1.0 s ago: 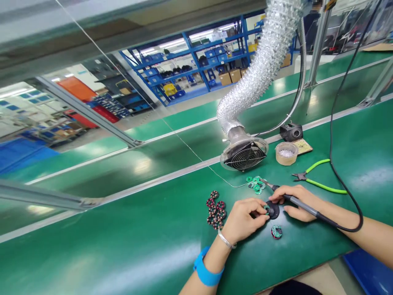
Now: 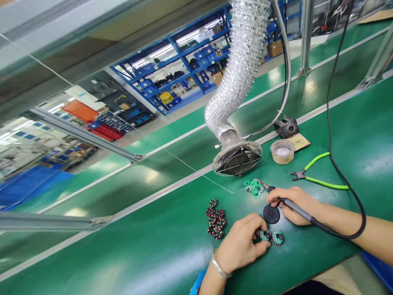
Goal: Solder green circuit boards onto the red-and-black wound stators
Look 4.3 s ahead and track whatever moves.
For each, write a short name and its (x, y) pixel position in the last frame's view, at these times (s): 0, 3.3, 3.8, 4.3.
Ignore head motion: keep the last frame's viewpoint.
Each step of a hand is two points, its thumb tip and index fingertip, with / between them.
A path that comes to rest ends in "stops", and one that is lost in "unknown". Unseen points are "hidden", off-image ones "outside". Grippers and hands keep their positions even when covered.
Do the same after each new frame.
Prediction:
soldering iron: (292, 205) (343, 170) (323, 191) (298, 173)
stator with green circuit board: (265, 235) (123, 197) stops
right hand: (286, 207)/(269, 203) (311, 161)/(304, 154) (303, 180)/(296, 179) (282, 164)/(274, 158)

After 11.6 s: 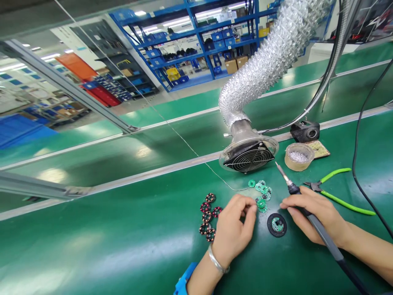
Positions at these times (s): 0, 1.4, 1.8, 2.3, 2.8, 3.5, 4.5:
soldering iron: (313, 221) (331, 264) (330, 263) (330, 262) (329, 261) (333, 248) (337, 262)
solder wire: (203, 161) (183, 167) (185, 166) (186, 167) (188, 166) (182, 174) (198, 147)
left hand: (252, 206)/(257, 208) (255, 242)/(266, 250) (255, 240)/(266, 246) (256, 240)/(267, 246) (257, 239)/(268, 243) (246, 217)/(245, 204) (266, 230)/(272, 232)
right hand: (293, 208)/(283, 205) (310, 254)/(296, 250) (309, 253)/(295, 249) (311, 252)/(297, 251) (309, 251)/(298, 252) (317, 241)/(302, 232) (316, 250)/(304, 249)

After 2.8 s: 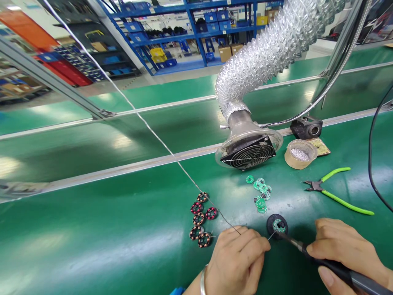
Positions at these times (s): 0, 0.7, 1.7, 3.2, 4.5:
soldering iron: (347, 275) (353, 261) (356, 276) (356, 267) (305, 239)
solder wire: (178, 162) (169, 171) (189, 136) stops
left hand: (258, 245)/(271, 250) (245, 220)/(245, 206) (267, 233)/(272, 236) (267, 233)/(272, 236) (273, 242)/(271, 235)
right hand: (322, 261)/(310, 264) (331, 250)/(317, 242) (330, 261)/(316, 260) (336, 256)/(318, 246) (286, 224)/(275, 221)

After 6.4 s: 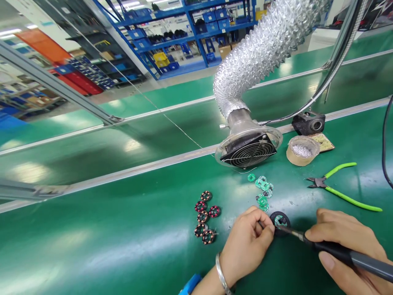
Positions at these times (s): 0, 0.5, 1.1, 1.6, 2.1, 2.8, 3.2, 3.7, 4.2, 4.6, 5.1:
soldering iron: (349, 256) (342, 256) (341, 240) (307, 227) (307, 243) (309, 247) (314, 241) (314, 238) (347, 264) (344, 262) (350, 263)
left hand: (270, 229)/(272, 234) (269, 227)/(271, 234) (279, 240)/(274, 221) (277, 233)/(274, 220) (277, 229)/(276, 235) (271, 230)/(274, 235) (271, 227)/(273, 234) (270, 232)/(275, 239) stops
right hand: (323, 249)/(308, 245) (319, 247)/(304, 245) (315, 226)/(305, 216) (289, 221)/(277, 212) (290, 232)/(277, 232) (292, 233)/(276, 234) (297, 230)/(280, 227) (296, 225)/(280, 222) (320, 255)/(306, 251) (318, 253)/(304, 252) (328, 256)/(310, 252)

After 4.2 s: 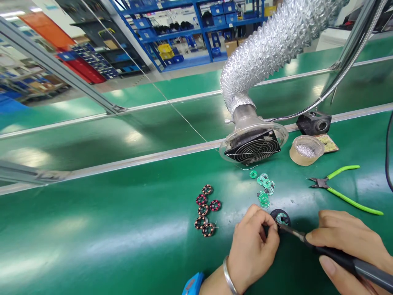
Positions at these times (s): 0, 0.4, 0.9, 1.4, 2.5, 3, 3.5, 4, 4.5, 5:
soldering iron: (350, 263) (347, 261) (354, 262) (323, 237) (306, 228) (312, 223) (311, 222) (308, 216) (311, 220) (306, 237)
red-and-black wound stator: (282, 220) (282, 220) (282, 220) (282, 220) (280, 221) (278, 249) (274, 258) stops
green ring circuit board: (282, 219) (282, 219) (282, 219) (282, 219) (280, 220) (278, 247) (274, 258) stops
red-and-black wound stator: (216, 205) (216, 205) (216, 205) (216, 205) (216, 205) (216, 205) (214, 207) (281, 222) (285, 224) (276, 224)
black round fixture disc: (281, 220) (281, 220) (281, 220) (281, 220) (281, 220) (281, 220) (281, 220) (281, 220) (281, 223) (272, 225)
left hand: (271, 229)/(275, 234) (271, 226)/(274, 233) (271, 227)/(275, 234) (269, 225)/(275, 234) (276, 234)/(287, 233) (280, 264)/(282, 260) (215, 211)/(217, 196) (279, 229)/(289, 220) (283, 233)/(284, 234) (282, 236)/(279, 219)
right hand: (322, 253)/(309, 249) (319, 251)/(306, 249) (331, 254)/(313, 250) (300, 223)/(287, 216) (287, 226)/(277, 217) (295, 216)/(284, 210) (294, 214)/(285, 212) (294, 210)/(289, 205) (299, 217)/(292, 209) (288, 231)/(284, 228)

